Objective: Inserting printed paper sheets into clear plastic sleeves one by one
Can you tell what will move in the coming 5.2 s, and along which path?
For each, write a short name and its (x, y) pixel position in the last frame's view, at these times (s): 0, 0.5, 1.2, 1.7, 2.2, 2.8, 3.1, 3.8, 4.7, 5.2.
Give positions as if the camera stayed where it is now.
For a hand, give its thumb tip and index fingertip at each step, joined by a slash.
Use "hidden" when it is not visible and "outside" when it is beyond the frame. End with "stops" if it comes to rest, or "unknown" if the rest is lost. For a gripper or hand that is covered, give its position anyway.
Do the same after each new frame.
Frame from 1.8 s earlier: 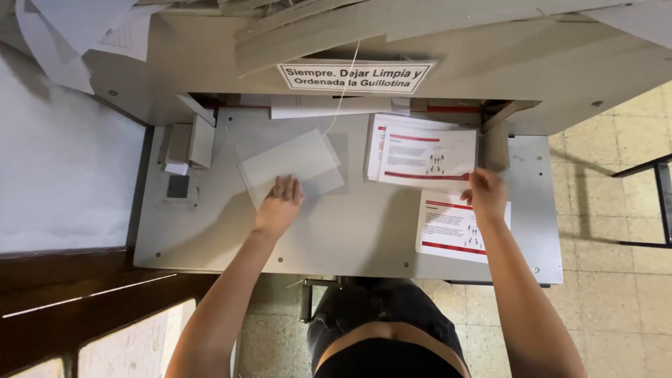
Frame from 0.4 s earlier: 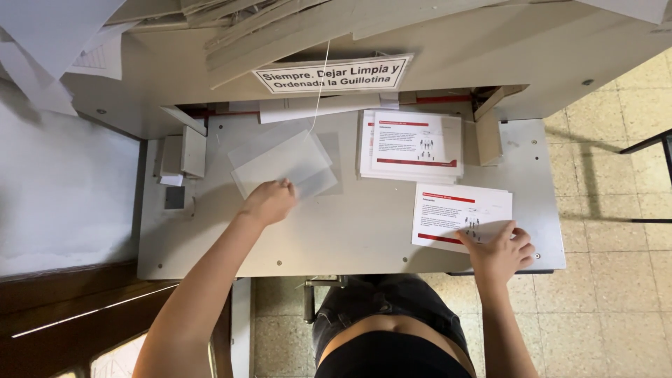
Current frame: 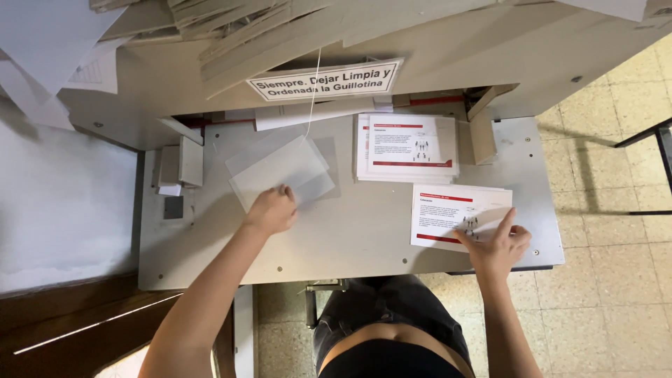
printed sheet with red stripes: (461, 218) (461, 218) (460, 219) (459, 220) (461, 220) (462, 217) (461, 218) (492, 231) (487, 239) (401, 236)
clear plastic sleeve: (281, 174) (284, 178) (285, 182) (283, 180) (280, 187) (328, 231) (329, 228) (346, 219) (325, 250) (306, 231)
left hand: (296, 211)/(287, 191) (297, 207)/(289, 189) (297, 217)/(285, 200) (294, 203)/(294, 188) (245, 223)/(248, 215) (351, 261)/(358, 235) (363, 260)/(405, 233) (324, 197)/(327, 190) (347, 246)/(346, 234) (323, 257)/(307, 237)
right hand: (456, 233)/(514, 212) (458, 236)/(518, 210) (458, 238)/(516, 211) (458, 240)/(515, 215) (458, 239)/(514, 214) (463, 238)/(513, 211) (462, 234)/(513, 213) (535, 245)/(539, 255) (515, 255)/(519, 251) (436, 231)/(441, 225)

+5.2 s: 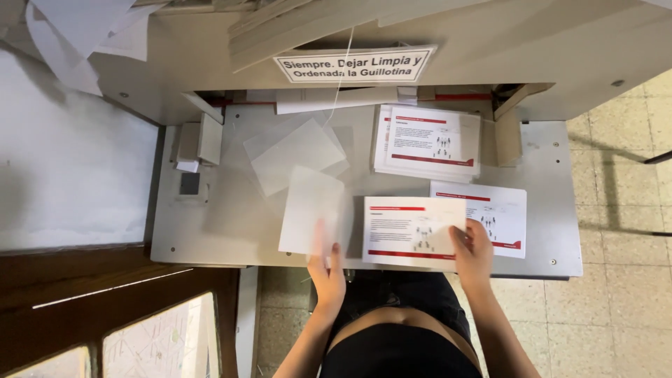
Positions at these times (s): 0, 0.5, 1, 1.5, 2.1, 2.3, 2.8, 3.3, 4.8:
printed sheet with red stripes: (414, 231) (385, 222) (376, 223) stops
clear plastic sleeve: (320, 215) (372, 219) stops
left hand: (335, 243)/(320, 221) (366, 242)/(377, 221) (371, 246)/(386, 226) (376, 247)/(391, 229) (379, 248)/(391, 228) (379, 248)/(391, 229) (380, 250)/(392, 230) stops
right hand: (452, 228)/(458, 222) (420, 219)/(425, 215) (411, 223)/(415, 214) (407, 221)/(407, 212) (408, 224)/(403, 214) stops

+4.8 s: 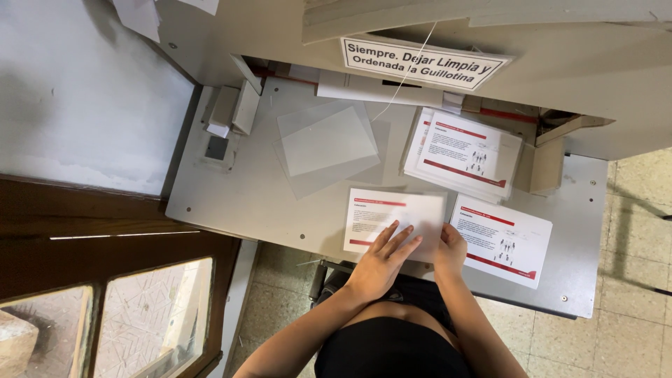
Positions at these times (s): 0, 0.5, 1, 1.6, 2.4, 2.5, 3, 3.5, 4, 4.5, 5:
left hand: (403, 256)/(422, 239) (406, 255)/(423, 238) (402, 258)/(407, 248) (400, 256)/(408, 246) (396, 257)/(412, 236) (397, 257)/(414, 236) (398, 258)/(415, 236) (398, 259)/(417, 238) (397, 259)/(417, 238) (397, 260)/(417, 237) (399, 259)/(409, 239)

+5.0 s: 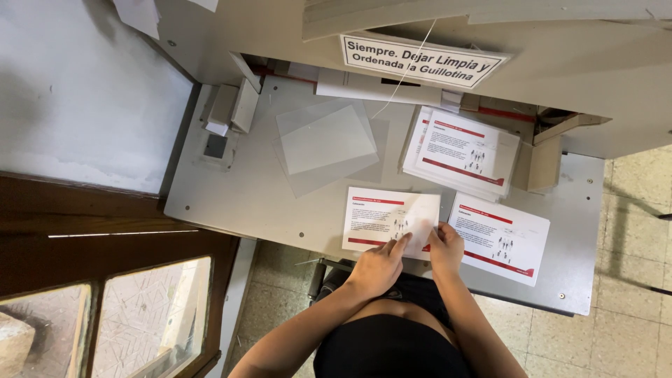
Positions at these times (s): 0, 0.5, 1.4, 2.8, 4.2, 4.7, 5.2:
left hand: (397, 257)/(407, 236) (399, 256)/(404, 237) (397, 257)/(405, 237) (404, 256)/(398, 219) (403, 284)/(402, 235) (408, 293)/(410, 240) (409, 292)/(411, 240)
right hand: (428, 227)/(425, 228) (427, 226)/(427, 224) (426, 227)/(428, 223) (422, 222)/(429, 223) (423, 224)/(431, 223) (417, 236)/(426, 229) (417, 237)/(426, 229)

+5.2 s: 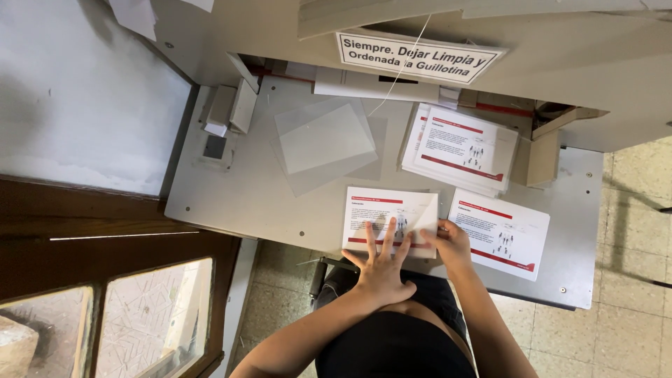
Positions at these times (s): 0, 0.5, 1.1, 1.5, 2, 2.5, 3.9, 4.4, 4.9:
printed sheet with red stripes: (390, 223) (390, 223) (389, 222) (389, 221) (390, 221) (390, 220) (455, 147) (459, 156) (459, 156)
clear plastic sleeve: (390, 223) (390, 223) (389, 222) (389, 221) (389, 221) (390, 220) (458, 148) (461, 157) (461, 157)
left hand: (408, 287)/(409, 236) (408, 286)/(408, 236) (407, 286)/(409, 235) (406, 281)/(415, 240) (391, 276)/(416, 249) (383, 277)/(415, 262) (452, 202)/(470, 165) (349, 174)/(339, 145) (342, 178)/(339, 156)
right hand: (416, 232)/(425, 224) (417, 231)/(426, 224) (419, 232)/(431, 223) (433, 240)/(442, 236) (430, 255)/(442, 253) (469, 266)/(471, 266) (503, 257)/(546, 255) (509, 260)/(546, 252) (510, 263)/(552, 253)

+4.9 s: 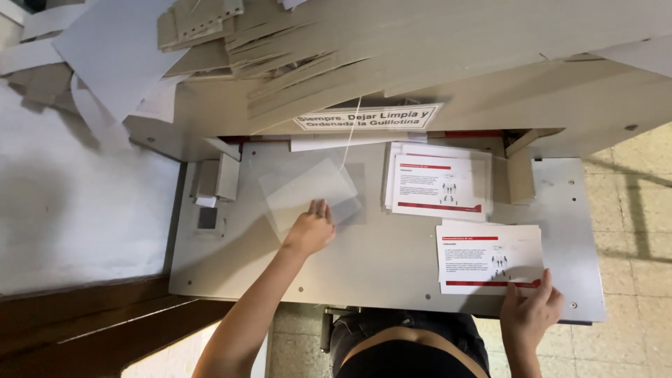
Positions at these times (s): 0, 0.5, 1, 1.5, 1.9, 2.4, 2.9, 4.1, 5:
printed sheet with red stripes: (490, 258) (490, 260) (491, 262) (491, 263) (493, 264) (496, 259) (488, 265) (485, 283) (469, 278)
clear plastic sleeve: (311, 196) (310, 196) (309, 197) (311, 198) (312, 206) (272, 255) (312, 267) (304, 254) (301, 264)
left hand: (332, 227)/(326, 205) (333, 225)/(323, 213) (330, 220)/(326, 213) (335, 222)/(332, 225) (331, 218)/(326, 204) (249, 286)/(247, 277) (303, 289)/(308, 279) (290, 264)/(292, 261) (285, 286)/(290, 287)
right hand: (512, 287)/(550, 271) (524, 285)/(547, 272) (523, 286)/(545, 273) (537, 284)/(547, 270) (543, 285)/(550, 270) (512, 281)/(554, 273) (503, 287)/(545, 276) (443, 316)/(457, 282) (445, 300)/(438, 281)

